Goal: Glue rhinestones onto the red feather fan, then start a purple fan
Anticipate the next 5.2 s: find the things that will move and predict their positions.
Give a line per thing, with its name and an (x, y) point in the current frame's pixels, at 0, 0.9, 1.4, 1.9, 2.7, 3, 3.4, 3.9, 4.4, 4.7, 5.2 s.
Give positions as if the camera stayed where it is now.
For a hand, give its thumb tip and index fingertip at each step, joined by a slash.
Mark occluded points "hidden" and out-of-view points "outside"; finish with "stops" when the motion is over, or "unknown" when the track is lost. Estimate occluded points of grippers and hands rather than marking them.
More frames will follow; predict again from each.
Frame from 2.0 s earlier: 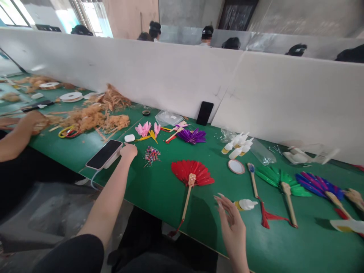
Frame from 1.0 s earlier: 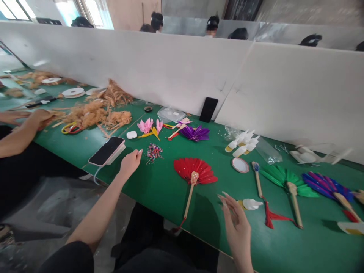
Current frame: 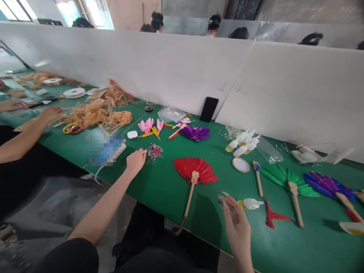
pink tweezers: hidden hidden hidden hidden hidden hidden hidden (193, 142) (208, 157) (217, 172) (217, 178)
left hand: (146, 152)/(142, 155) (142, 148)/(139, 153) (145, 155)/(142, 151) (144, 156)/(141, 152) (195, 159)/(186, 173) (203, 151)/(199, 166) (216, 144)/(210, 158) (204, 136)/(212, 137) (227, 158)/(229, 150) (233, 170)/(245, 162) (236, 176)/(246, 175)
right hand: (224, 205)/(225, 196) (225, 205)/(225, 196) (224, 204)/(224, 196) (221, 205)/(221, 195) (195, 183)/(194, 166) (203, 172)/(203, 157) (219, 152)/(212, 157) (244, 139)/(232, 148) (249, 146)/(240, 158) (249, 152)/(242, 166) (244, 158)/(242, 174)

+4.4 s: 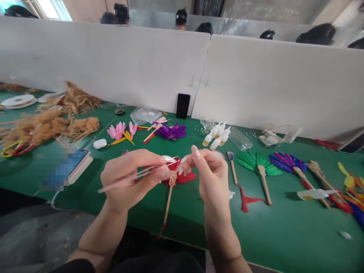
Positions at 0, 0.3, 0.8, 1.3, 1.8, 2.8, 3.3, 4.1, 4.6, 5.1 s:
pink tweezers: (138, 176) (150, 192) (149, 201) (147, 203) (144, 202) (138, 203) (139, 179) (148, 178) (149, 180) (146, 178)
left hand: (166, 171)/(167, 161) (176, 183)/(180, 175) (178, 190)/(181, 190) (178, 190)/(175, 193) (171, 188)/(171, 188) (163, 194)/(164, 193) (151, 172)/(152, 183) (154, 169)/(154, 181) (155, 169)/(155, 183) (154, 168)/(152, 188)
right hand: (194, 150)/(188, 165) (191, 159)/(187, 175) (186, 167)/(187, 186) (181, 165)/(181, 183) (178, 166)/(175, 182) (173, 171)/(171, 186) (175, 171)/(165, 188) (170, 184)/(162, 185) (173, 184)/(167, 188) (171, 183)/(167, 188)

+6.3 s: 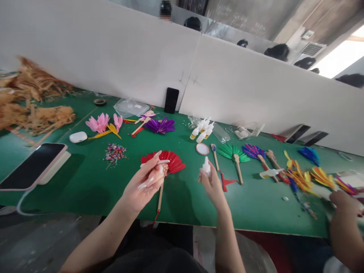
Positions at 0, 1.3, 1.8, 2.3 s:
pink tweezers: (156, 163) (156, 122) (162, 121) (176, 129)
small glue bottle: (206, 169) (282, 133) (242, 135) (227, 137)
left hand: (162, 158)/(159, 170) (158, 120)/(158, 125) (163, 120)/(163, 123) (177, 124)/(177, 134)
right hand: (200, 172)/(204, 163) (235, 132)/(243, 121) (270, 132)/(246, 130) (266, 130)/(240, 136)

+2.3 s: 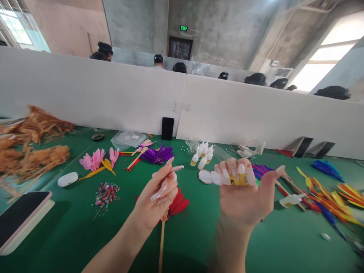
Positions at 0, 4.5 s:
pink tweezers: (170, 171) outside
left hand: (172, 164)/(171, 179) (155, 251)/outside

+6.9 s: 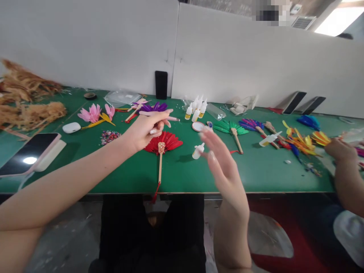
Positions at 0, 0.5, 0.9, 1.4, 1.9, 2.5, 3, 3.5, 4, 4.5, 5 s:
pink tweezers: (160, 116) (166, 131) (172, 135) (174, 136) (173, 136) (173, 134) (160, 124) (171, 199) (160, 191) (120, 163) (116, 170)
left hand: (171, 114)/(169, 125) (177, 133)/(169, 139) (181, 137)/(174, 143) (179, 139)/(174, 145) (179, 139)/(172, 145) (178, 137)/(172, 142) (172, 125)/(164, 137) (174, 198)/(185, 211) (164, 185)/(170, 183) (119, 168)/(125, 160) (115, 168)/(116, 159)
right hand: (198, 174)/(189, 146) (215, 222)/(206, 225) (228, 230)/(212, 226) (214, 222)/(203, 222) (194, 208)/(188, 211) (190, 206)/(185, 212) (193, 216)/(188, 218) (212, 181)/(205, 169) (197, 181)/(194, 183) (150, 169)/(165, 172) (158, 159)/(161, 165)

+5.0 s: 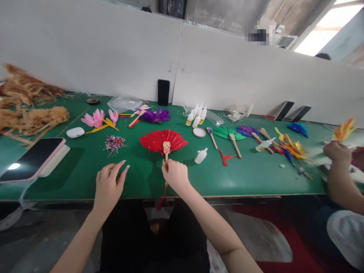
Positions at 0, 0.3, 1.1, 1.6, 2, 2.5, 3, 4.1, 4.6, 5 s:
red feather fan: (166, 147) (163, 142) (244, 122) (239, 135) (235, 137) stops
pink tweezers: (123, 174) (121, 178) (121, 178) (121, 178) (121, 178) (121, 178) (121, 175) (156, 141) stops
left hand: (125, 171)/(125, 163) (144, 168)/(153, 172) (150, 173)/(157, 179) (154, 173)/(159, 178) (155, 174)/(160, 180) (151, 176)/(156, 175) (123, 175)/(116, 163) (130, 123)/(127, 123) unknown
right hand: (165, 163)/(168, 169) (161, 161)/(166, 169) (240, 137)/(249, 151) (239, 144)/(242, 151) (234, 148)/(236, 147) (235, 135)/(240, 140) (162, 152)/(164, 146) (168, 141)/(170, 140) (167, 142)/(168, 140) (165, 140)/(167, 138)

